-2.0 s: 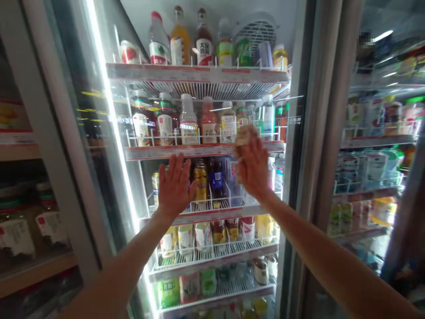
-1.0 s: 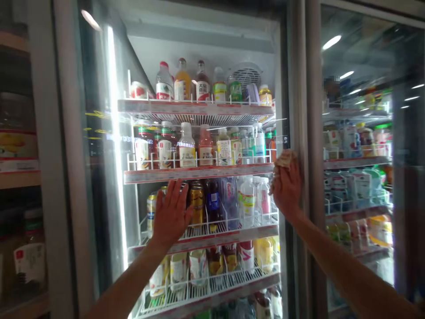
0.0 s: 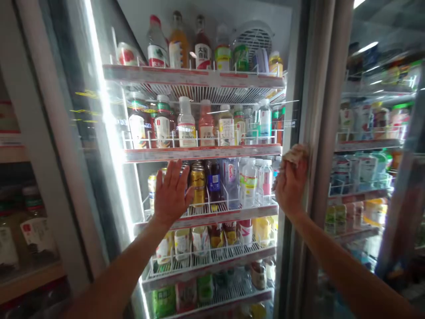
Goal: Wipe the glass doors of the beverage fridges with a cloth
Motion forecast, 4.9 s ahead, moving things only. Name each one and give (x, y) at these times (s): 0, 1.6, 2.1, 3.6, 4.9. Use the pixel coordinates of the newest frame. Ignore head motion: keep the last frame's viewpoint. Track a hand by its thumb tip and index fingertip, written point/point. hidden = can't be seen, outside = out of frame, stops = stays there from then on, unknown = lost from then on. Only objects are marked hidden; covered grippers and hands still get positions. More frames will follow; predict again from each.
beige cleaning cloth: (294, 158) (295, 144) (290, 167) (220, 155) (250, 128)
left hand: (193, 187)/(190, 167) (192, 190)/(191, 172) (190, 193)/(190, 176) (188, 200)/(188, 184) (187, 200)/(188, 185)
right hand: (273, 183)/(273, 168) (281, 171)/(282, 155) (278, 196)/(281, 181) (238, 151)/(228, 142) (244, 169)/(234, 157)

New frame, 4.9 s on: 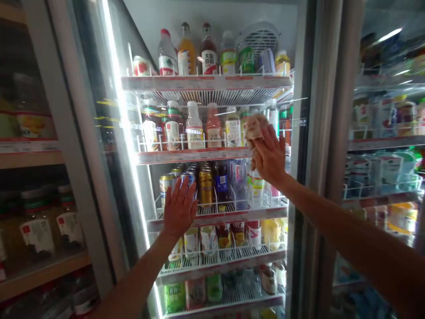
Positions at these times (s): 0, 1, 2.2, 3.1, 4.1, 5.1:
beige cleaning cloth: (256, 129) (228, 222) (202, 201) (197, 183) (206, 228) (178, 165)
left hand: (196, 200)/(196, 185) (199, 229)/(200, 211) (203, 231)/(203, 213) (206, 201)/(204, 188) (196, 239)/(200, 226) (193, 185)/(197, 169)
right hand: (251, 170)/(241, 158) (246, 209)/(234, 205) (214, 224)/(200, 210) (275, 170)/(277, 154) (280, 173)/(278, 158) (279, 172)/(279, 157)

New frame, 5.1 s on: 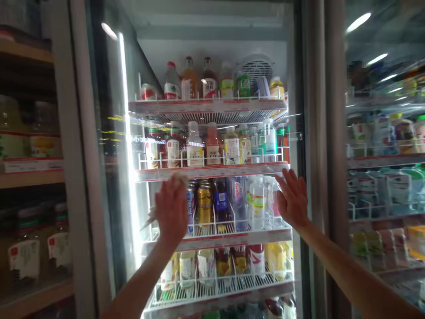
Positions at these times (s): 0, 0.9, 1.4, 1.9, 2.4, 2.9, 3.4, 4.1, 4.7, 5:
beige cleaning cloth: (175, 184) (236, 133) (266, 179) (264, 238) (233, 240) (176, 224) (170, 218) (188, 146) (182, 115) (137, 103)
left hand: (190, 206)/(194, 189) (239, 140)/(252, 123) (275, 209)/(292, 196) (273, 251)/(290, 240) (229, 246)/(247, 239) (182, 246)/(196, 235) (161, 225)/(174, 212) (175, 155)/(187, 141) (184, 128)/(193, 109) (171, 122)/(171, 104)
right hand: (279, 192)/(278, 177) (276, 193)/(275, 176) (321, 221)/(322, 200) (302, 236)/(297, 217) (277, 225)/(274, 211) (249, 226)/(244, 212) (249, 228)/(243, 215) (243, 183)/(236, 167) stops

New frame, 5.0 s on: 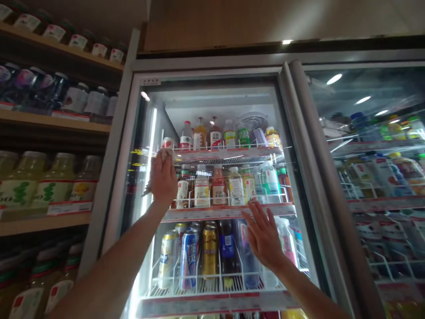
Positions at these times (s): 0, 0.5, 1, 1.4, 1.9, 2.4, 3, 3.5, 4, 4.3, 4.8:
beige cleaning cloth: (163, 159) (186, 177) (222, 173) (225, 192) (236, 196) (253, 168) (286, 157) (255, 206) (230, 254) (259, 275) (255, 294)
left hand: (186, 171)/(187, 157) (189, 193)/(189, 177) (218, 198)/(216, 174) (222, 196)/(226, 197) (225, 188)/(244, 192) (198, 218)/(194, 199) (177, 235)/(176, 216) (175, 244)/(171, 224) (169, 280)/(164, 257) (172, 288)/(165, 264) outside/(165, 314)
right hand: (252, 227)/(243, 211) (249, 226)/(241, 209) (222, 180)/(216, 174) (228, 195)/(223, 182) (235, 221)/(228, 200) (255, 184)/(254, 164) (268, 173)/(271, 157) (242, 225)/(243, 205) (241, 273)/(232, 250) (265, 295)/(260, 271) outside/(243, 298)

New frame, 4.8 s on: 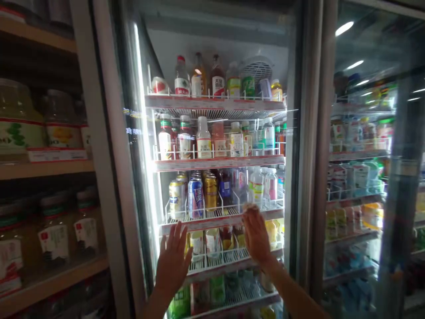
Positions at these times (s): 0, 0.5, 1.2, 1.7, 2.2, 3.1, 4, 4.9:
beige cleaning cloth: (251, 212) (224, 209) (171, 203) (203, 206) (249, 188) (283, 191) (262, 174) (253, 149)
left hand: (189, 247)/(187, 228) (166, 259)/(165, 237) (143, 260)/(138, 238) (175, 233)/(168, 214) (189, 237)/(184, 218) (214, 224)/(211, 207) (202, 211)/(195, 194) (193, 204)/(186, 180)
right hand: (246, 229)/(244, 214) (213, 237)/(211, 218) (170, 236)/(159, 219) (204, 221)/(194, 204) (243, 214)/(241, 198) (274, 209)/(275, 195) (257, 190)/(256, 175) (237, 174)/(233, 160)

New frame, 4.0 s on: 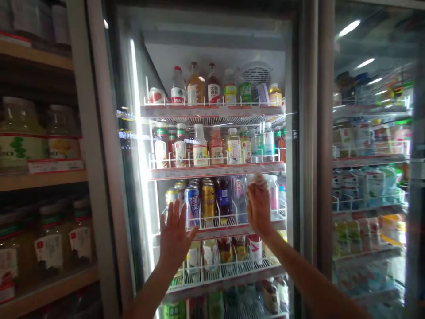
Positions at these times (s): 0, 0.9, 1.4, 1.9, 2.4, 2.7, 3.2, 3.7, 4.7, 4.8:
beige cleaning cloth: (258, 183) (246, 158) (201, 185) (258, 160) (252, 161) (239, 141) (214, 107) (163, 105) (186, 164) (153, 155)
left hand: (195, 223)/(186, 206) (186, 215)/(178, 190) (182, 213)/(179, 187) (186, 208)/(180, 182) (262, 175)/(254, 157) (240, 151)/(244, 138) (225, 124)/(224, 110) (194, 125)/(189, 109) (195, 177)/(199, 161) (180, 172)/(177, 155)
right hand: (254, 201)/(252, 186) (231, 184)/(226, 170) (216, 186)/(210, 173) (248, 179)/(247, 178) (262, 177)/(263, 159) (267, 165)/(269, 148) (270, 168)/(269, 151) (270, 168)/(268, 153) (270, 170)/(268, 157) (270, 170)/(268, 157)

